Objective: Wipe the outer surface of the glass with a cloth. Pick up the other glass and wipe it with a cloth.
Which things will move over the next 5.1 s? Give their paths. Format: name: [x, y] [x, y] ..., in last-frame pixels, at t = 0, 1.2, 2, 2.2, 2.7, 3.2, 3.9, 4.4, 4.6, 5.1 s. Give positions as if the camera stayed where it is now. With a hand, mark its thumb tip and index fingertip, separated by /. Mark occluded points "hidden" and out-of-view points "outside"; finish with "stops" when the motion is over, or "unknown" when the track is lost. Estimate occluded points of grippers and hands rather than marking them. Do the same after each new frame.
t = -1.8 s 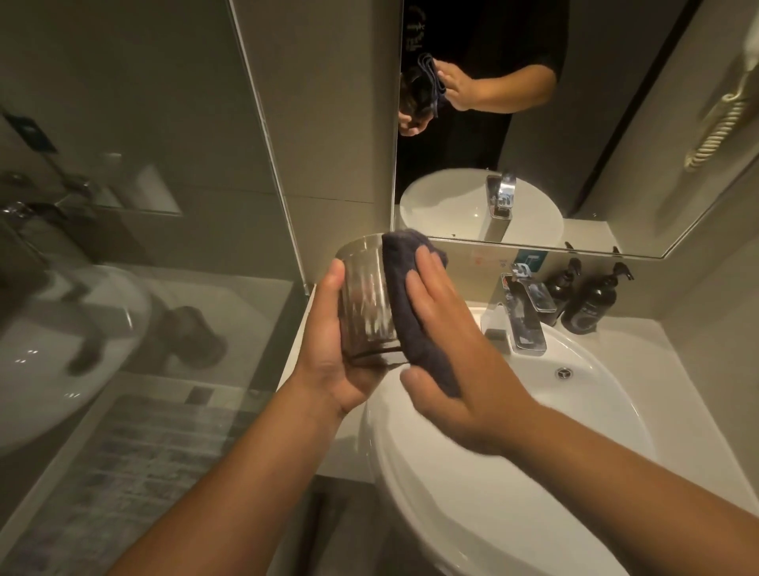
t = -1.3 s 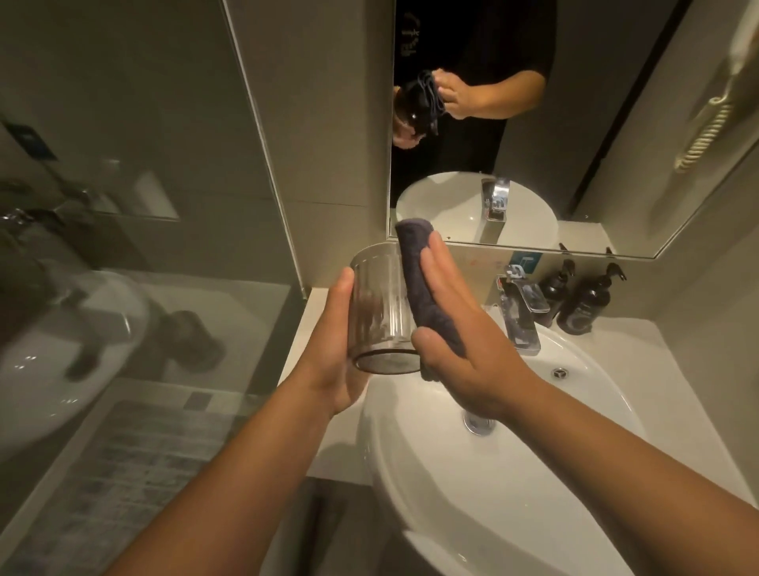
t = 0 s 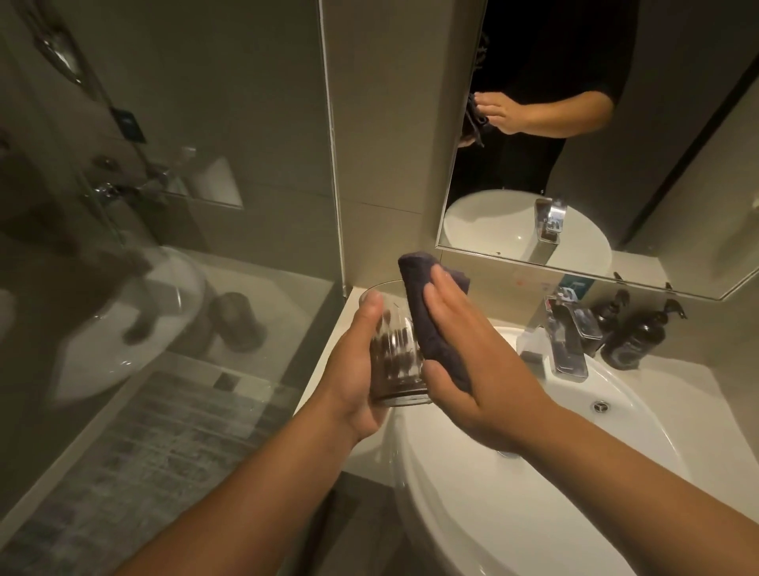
clear glass mug with handle: [400, 344] [362, 325] [382, 329] [379, 320] [378, 322] [379, 317] [385, 388] [416, 500] [439, 537] [435, 497]
dark gray cloth: [431, 318] [393, 334] [422, 380] [476, 391] [398, 312] [430, 348] [529, 522] outside outside outside
left hand: [382, 291]/[424, 308] [355, 292]/[410, 314] [357, 292]/[403, 307] [346, 283]/[392, 296] [370, 290]/[417, 303] [355, 282]/[406, 299] [399, 387]/[355, 327] [441, 537]/[401, 434] outside/[422, 467] [455, 570]/[419, 446]
right hand: [420, 359]/[421, 280] [407, 385]/[399, 368] [446, 409]/[427, 411] [502, 401]/[481, 393] [427, 358]/[400, 326] [447, 412]/[417, 374] [542, 531]/[530, 529] outside/[519, 572] outside/[537, 523] [468, 569]/[451, 446]

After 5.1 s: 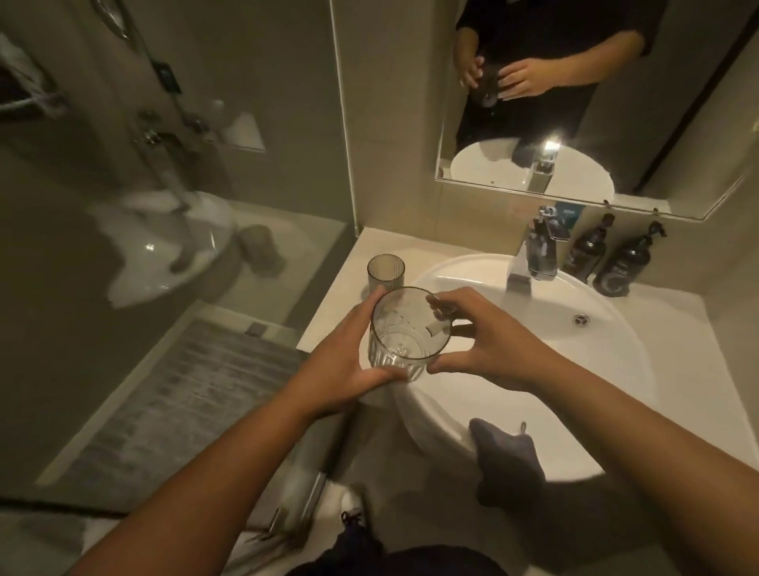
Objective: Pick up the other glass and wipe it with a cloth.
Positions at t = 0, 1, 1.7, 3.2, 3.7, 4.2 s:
clear glass mug with handle: [407, 334] [383, 216] [387, 227] stops
ribbed smoky glass tumbler: [385, 276] [385, 276] [385, 276] [420, 301] [416, 368] [393, 371]
dark gray cloth: [508, 463] [508, 463] [508, 463] [508, 463] [489, 462] [491, 445]
left hand: [416, 372]/[391, 284] [381, 225]/[368, 202] [385, 235]/[369, 214] [427, 326]/[408, 274] [434, 394]/[401, 339] [408, 400]/[379, 340]
right hand: [423, 367]/[422, 300] [386, 225]/[395, 195] [393, 240]/[401, 208] [469, 329]/[482, 287] [481, 518]/[492, 432] [501, 461]/[492, 443]

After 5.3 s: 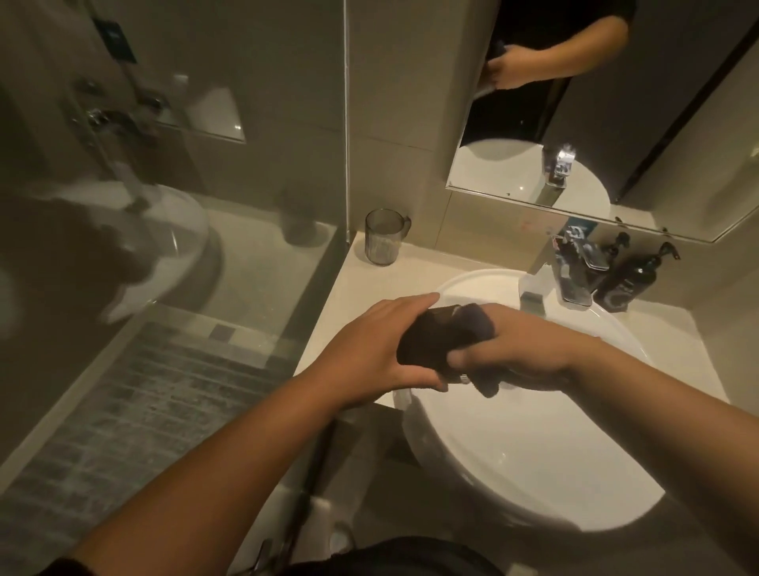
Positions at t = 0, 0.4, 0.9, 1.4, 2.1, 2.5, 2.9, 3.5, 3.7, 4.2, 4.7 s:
ribbed smoky glass tumbler: [429, 342] [443, 334] [453, 320] [450, 316] [448, 291] [459, 288] [456, 297] [469, 281] [476, 264] [476, 296] [483, 283]
dark gray cloth: [460, 342] [503, 343] [511, 309] [482, 326] [474, 313] [502, 284] [486, 343] [526, 273] [524, 308] [520, 338] [555, 296]
left hand: [448, 382]/[440, 295] [416, 273]/[443, 300] [425, 270]/[451, 287] [409, 260]/[434, 262] [403, 224]/[440, 232] [421, 236]/[446, 228] [418, 217]/[461, 251] [418, 212]/[459, 207] [425, 183]/[477, 204] [446, 217]/[486, 232] [439, 218]/[480, 219]
right hand: [446, 366]/[432, 352] [505, 375]/[480, 352] [528, 339]/[496, 322] [444, 355]/[430, 317] [438, 340]/[420, 307] [475, 303]/[447, 276] [492, 360]/[486, 354] [490, 294]/[453, 263] [497, 328]/[485, 317] [462, 358]/[457, 326] [509, 333]/[489, 312]

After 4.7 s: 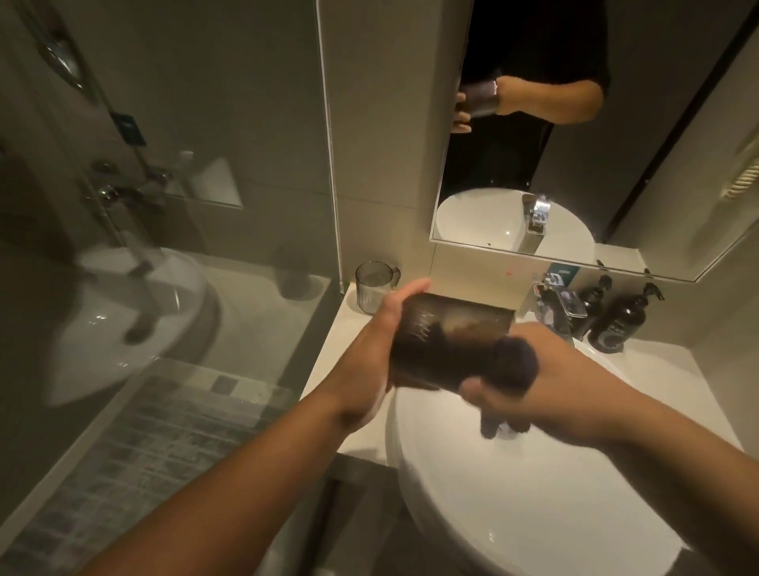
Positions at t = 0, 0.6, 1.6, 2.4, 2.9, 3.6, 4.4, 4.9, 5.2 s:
ribbed smoky glass tumbler: [452, 342] [445, 382] [453, 390] [415, 367] [405, 352] [421, 334] [416, 329] [431, 317] [419, 325]
dark gray cloth: [496, 368] [462, 434] [506, 371] [452, 358] [433, 364] [466, 343] [434, 318] [471, 314] [441, 307]
left hand: [398, 288]/[441, 284] [416, 306]/[446, 319] [459, 439]/[468, 346] [389, 324]/[430, 335] [381, 312]/[428, 322] [390, 300]/[427, 304] [397, 284]/[446, 292] [400, 263]/[437, 287] [396, 262]/[461, 273]
right hand: [464, 401]/[447, 379] [425, 444]/[412, 415] [507, 369]/[487, 379] [429, 423]/[428, 330] [408, 406]/[407, 331] [427, 372]/[454, 273] [429, 330]/[439, 271] [464, 308]/[491, 247] [441, 323]/[455, 263]

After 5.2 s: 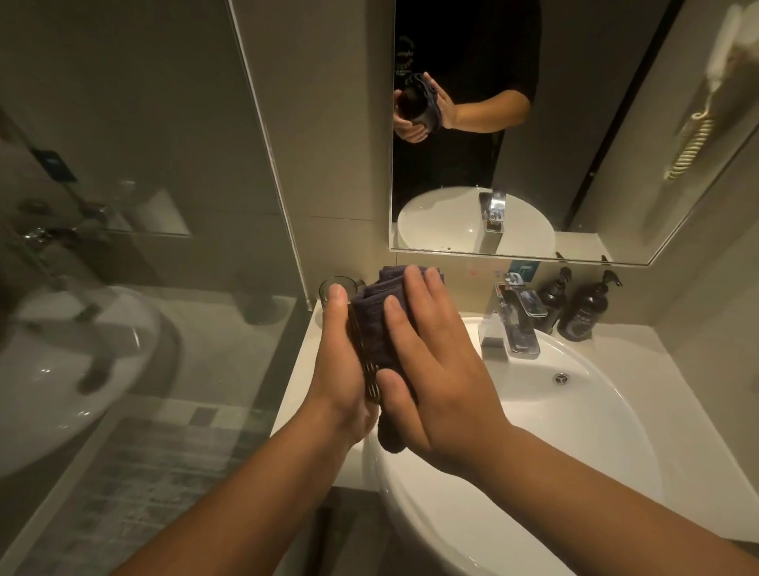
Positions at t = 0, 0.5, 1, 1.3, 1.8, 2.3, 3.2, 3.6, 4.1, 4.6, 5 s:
ribbed smoky glass tumbler: [370, 352] [381, 338] [373, 351] [393, 335] [374, 354] [384, 329] [378, 347] [408, 363] [420, 446] [430, 515] [462, 575]
dark gray cloth: [382, 337] [421, 343] [395, 340] [435, 340] [390, 343] [413, 322] [391, 331] [429, 413] [469, 496] [500, 563] outside
left hand: [338, 289]/[409, 291] [342, 279]/[396, 300] [349, 287]/[415, 299] [355, 274]/[408, 302] [361, 289]/[420, 301] [347, 270]/[394, 291] [352, 273]/[418, 282] [355, 290]/[431, 332] unknown
right hand: [383, 355]/[393, 288] [425, 327]/[434, 267] [396, 347]/[407, 278] [433, 320]/[443, 261] [392, 359]/[402, 291] [412, 323]/[436, 254] [397, 342]/[406, 275] unknown

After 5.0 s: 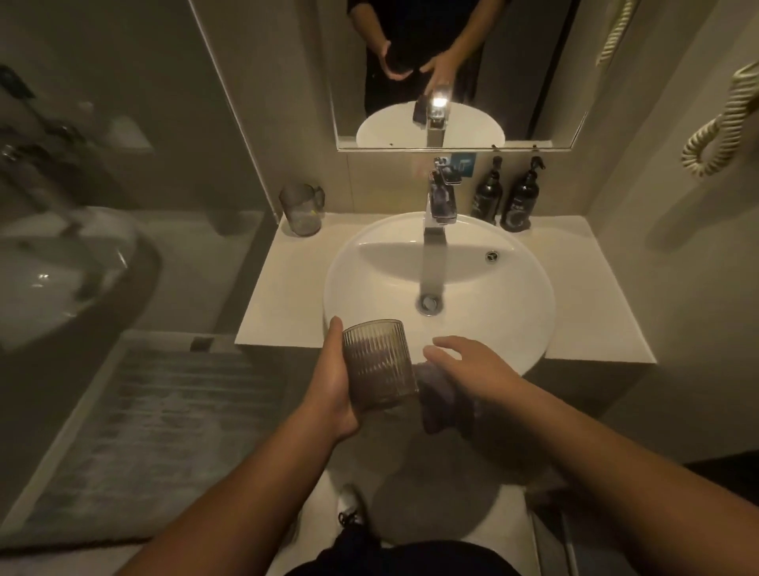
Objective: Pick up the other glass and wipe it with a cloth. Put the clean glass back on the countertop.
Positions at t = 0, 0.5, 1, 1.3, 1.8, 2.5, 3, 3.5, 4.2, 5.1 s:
clear glass mug with handle: [301, 209] [301, 209] [301, 209] [301, 209] [301, 209] [301, 209] [301, 209] [301, 205] [311, 203] [327, 204]
ribbed smoky glass tumbler: [378, 363] [368, 329] [343, 222] [351, 185] [364, 200] [372, 205] stops
left hand: [334, 319]/[384, 338] [353, 312]/[354, 285] [345, 242]/[331, 198] [353, 207]/[345, 172] [365, 215]/[359, 193] [366, 218]/[359, 196] [306, 227]/[290, 211] [306, 219]/[278, 201] [303, 214]/[303, 189] [316, 208]/[313, 188]
right hand: [423, 348]/[427, 344] [363, 356]/[369, 300] [340, 245]/[353, 201] [348, 203]/[354, 172] [363, 211]/[369, 195] [376, 213]/[393, 187] [345, 207]/[344, 178] [315, 205]/[308, 177] [324, 202]/[337, 190] [322, 210]/[333, 198]

